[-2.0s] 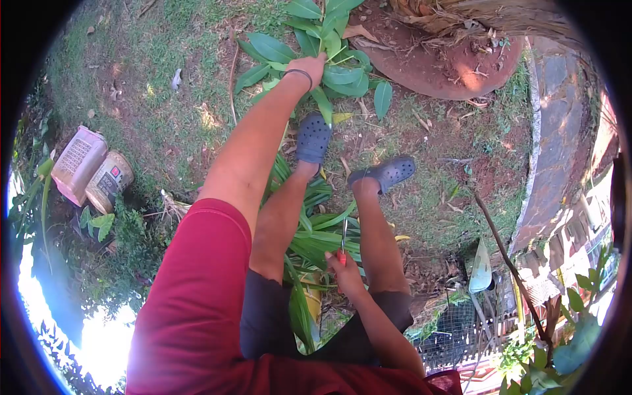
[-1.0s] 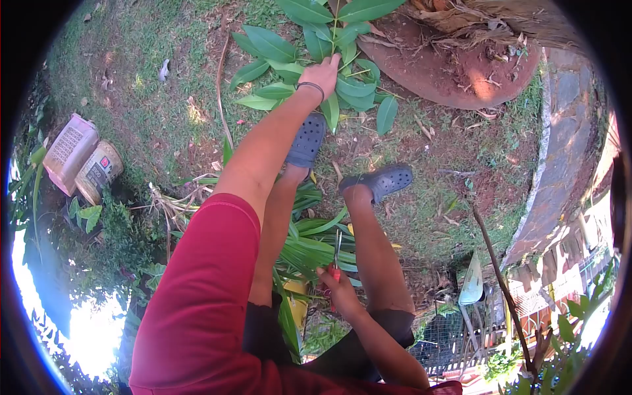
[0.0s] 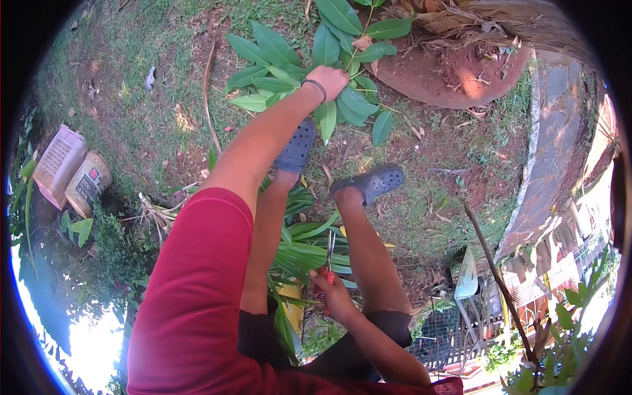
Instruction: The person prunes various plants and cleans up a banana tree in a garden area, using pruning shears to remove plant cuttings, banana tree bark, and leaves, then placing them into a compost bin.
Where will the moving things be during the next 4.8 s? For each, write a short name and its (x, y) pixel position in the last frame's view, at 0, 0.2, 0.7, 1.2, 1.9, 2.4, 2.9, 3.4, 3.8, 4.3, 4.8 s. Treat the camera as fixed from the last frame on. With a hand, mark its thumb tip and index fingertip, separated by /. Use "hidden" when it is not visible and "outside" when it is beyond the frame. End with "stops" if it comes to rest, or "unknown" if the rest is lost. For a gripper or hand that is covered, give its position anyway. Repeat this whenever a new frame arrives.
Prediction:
red-handled pruning shears: (329, 270) (328, 270) (357, 268) hidden hidden hidden outside outside outside outside outside
bunch of green leafy cuttings: (326, 69) (326, 72) (269, 127) (198, 382) outside hidden outside outside outside outside outside
left hand: (335, 85)/(341, 77) (331, 90)/(336, 85) (237, 172)/(237, 154) unknown
right hand: (314, 273)/(314, 281) (313, 272)/(313, 278) (336, 276)/(348, 274) unknown

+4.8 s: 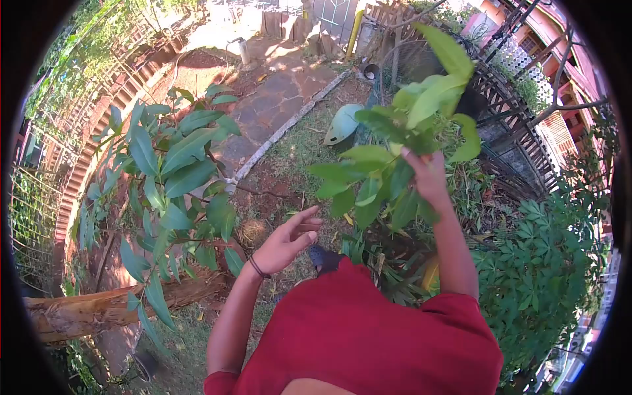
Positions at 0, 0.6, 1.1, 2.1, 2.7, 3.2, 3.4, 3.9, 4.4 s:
red-handled pruning shears: (421, 191) (475, 158) (464, 151) (284, 290) (270, 312) (209, 279) (187, 279) (184, 278) (138, 289)
bunch of green leafy cuttings: (407, 143) (452, 162) (439, 171) hidden hidden hidden hidden hidden hidden
dried banana leaf and bark strip: (167, 279) (167, 279) (167, 279) (167, 279) (159, 277) (168, 274) (186, 287) (189, 299) (177, 286)
left hand: (316, 237)/(317, 211) (260, 297)/(263, 293) (272, 320)/(274, 318) (178, 328)/(181, 315) (152, 277)/(162, 275) (172, 279)/(172, 276) (186, 297)/(184, 293) (182, 322)/(181, 312) (173, 309)/(170, 295)
right hand: (405, 151)/(408, 142) (470, 165)/(474, 152) (460, 144)/(463, 149) (291, 296)/(285, 287) (273, 320)/(269, 309) (219, 291)/(215, 284) (193, 287)/(185, 279) (186, 285)/(185, 281) (142, 301)/(138, 290)

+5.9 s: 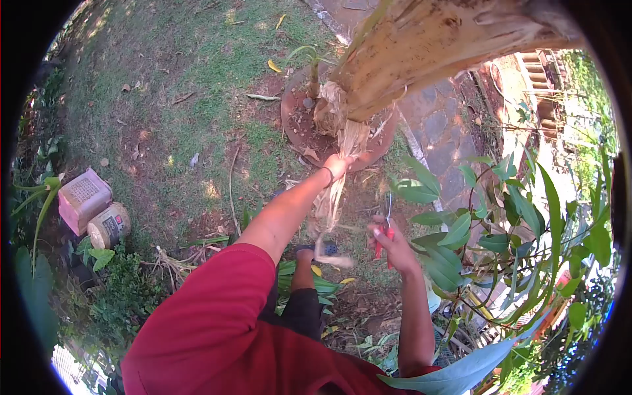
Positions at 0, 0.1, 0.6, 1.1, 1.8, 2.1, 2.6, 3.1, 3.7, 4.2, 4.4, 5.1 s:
red-handled pruning shears: (386, 227) (395, 223) (377, 173) (373, 151) (374, 140) (371, 141) (371, 145) (367, 163) (354, 166) (353, 181) (350, 187) (348, 188)
dried banana leaf and bark strip: (341, 158) (333, 158) (321, 150) (318, 147) (317, 144) (315, 143) (313, 151) (296, 186) (216, 130) (311, 128) (317, 123) (333, 128)
left hand: (353, 158)/(350, 166) (346, 157)/(339, 165) (334, 154)/(327, 157) (326, 156)/(322, 157) (318, 156)/(312, 158) (308, 153)/(304, 149) (309, 165)/(306, 162) (254, 252)/(251, 251) (200, 161)/(203, 160) (315, 89)/(327, 96) (326, 77)/(338, 84) (334, 80)/(345, 88)
right hand: (376, 231)/(376, 219) (385, 223)/(383, 211) (373, 175)/(371, 170) (368, 155)/(366, 153) (369, 143)/(374, 147) (366, 144)/(369, 146) (369, 149)/(364, 143) (369, 166)/(371, 163) (355, 169)/(359, 168) (355, 184)/(358, 182) (354, 189)/(357, 188) (350, 191)/(350, 189)

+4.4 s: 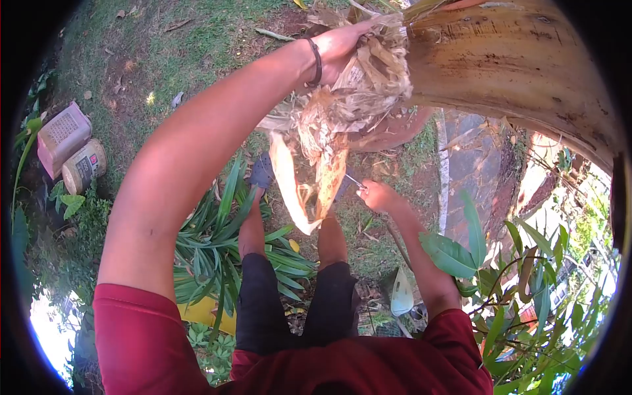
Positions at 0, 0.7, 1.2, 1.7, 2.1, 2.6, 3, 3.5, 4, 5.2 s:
red-handled pruning shears: (359, 186) (356, 186) (354, 185) (365, 180) hidden hidden hidden (364, 192) (345, 205) hidden
dried banana leaf and bark strip: (341, 104) (364, 117) (307, 130) (284, 109) (364, 133) (385, 132) (346, 140) (199, 198) (173, 259) (212, 369)
left hand: (380, 22)/(397, 43) (390, 33)/(406, 52) (351, 84)/(342, 97) (294, 87)/(308, 93) (387, 36)/(410, 64) (396, 40)/(429, 59) (367, 118)/(369, 125) (181, 246)/(174, 243) (191, 281)/(188, 281) (236, 383)/(242, 379)
right hand: (363, 191)/(368, 189) (356, 187)/(357, 183) (357, 192)/(362, 188) (364, 187)/(370, 184) (362, 187)/(368, 180) (367, 199)/(373, 193) (366, 196)/(369, 190) (364, 201)/(372, 198) (344, 216)/(355, 213) (360, 276)/(367, 258)

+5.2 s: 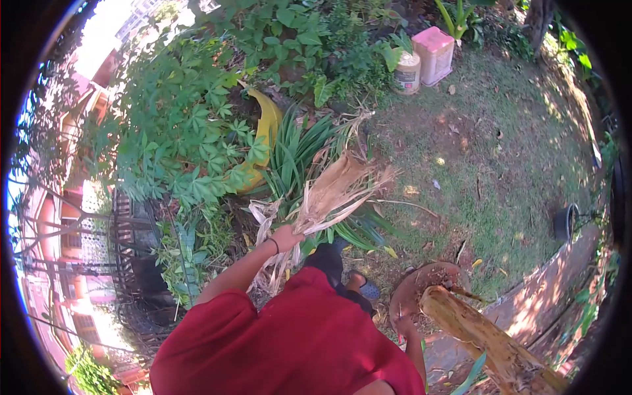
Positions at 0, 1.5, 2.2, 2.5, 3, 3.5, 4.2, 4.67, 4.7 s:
red-handled pruning shears: hidden hidden hidden hidden (375, 290) (362, 317) (501, 257) (528, 235) (525, 239)
dried banana leaf and bark strip: (311, 209) (127, 264) (150, 228) (150, 228) hidden hidden hidden hidden hidden
left hand: (302, 236)/(295, 237) (108, 239)/(109, 247) (295, 216)/(298, 217) (301, 213)/(299, 215) (306, 210)/(308, 216) (293, 209)/(297, 208) (397, 180)/(395, 190) (438, 174)/(439, 175) (440, 171)/(441, 173)
right hand: (395, 320)/(398, 322) (355, 239)/(366, 240) (372, 298)/(377, 298) (353, 299)/(358, 300) (366, 294)/(366, 302) (370, 306)/(363, 306) (501, 252)/(495, 254) (530, 231)/(524, 231) (527, 235)/(522, 235)

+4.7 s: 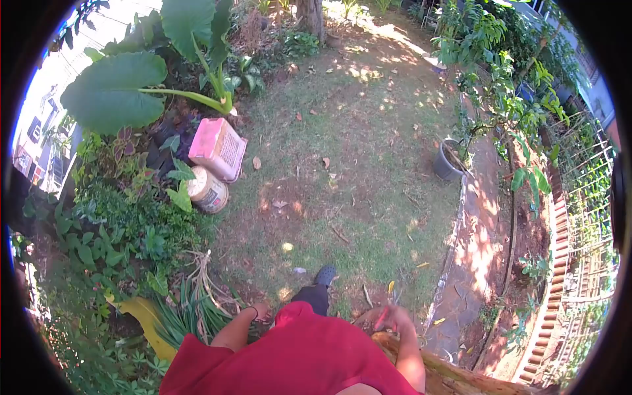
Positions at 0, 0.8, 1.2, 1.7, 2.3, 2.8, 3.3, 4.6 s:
red-handled pruning shears: (389, 309) (433, 271) (449, 255) (466, 211) (456, 242) (490, 281) (534, 265) (538, 239)
left hand: (266, 322)/(270, 316) (359, 200)/(353, 204) (342, 198)/(341, 199) (393, 163)/(392, 165) (441, 159)/(437, 160) (481, 194)/(476, 195) (496, 207)/(493, 206) (536, 228)/(534, 229)
right hand: (389, 303)/(383, 308) (401, 295)/(394, 298) (449, 247)/(445, 250) (466, 205)/(462, 207) (459, 242)/(456, 238) (491, 276)/(487, 275) (536, 265)/(533, 262) (538, 235)/(536, 238)

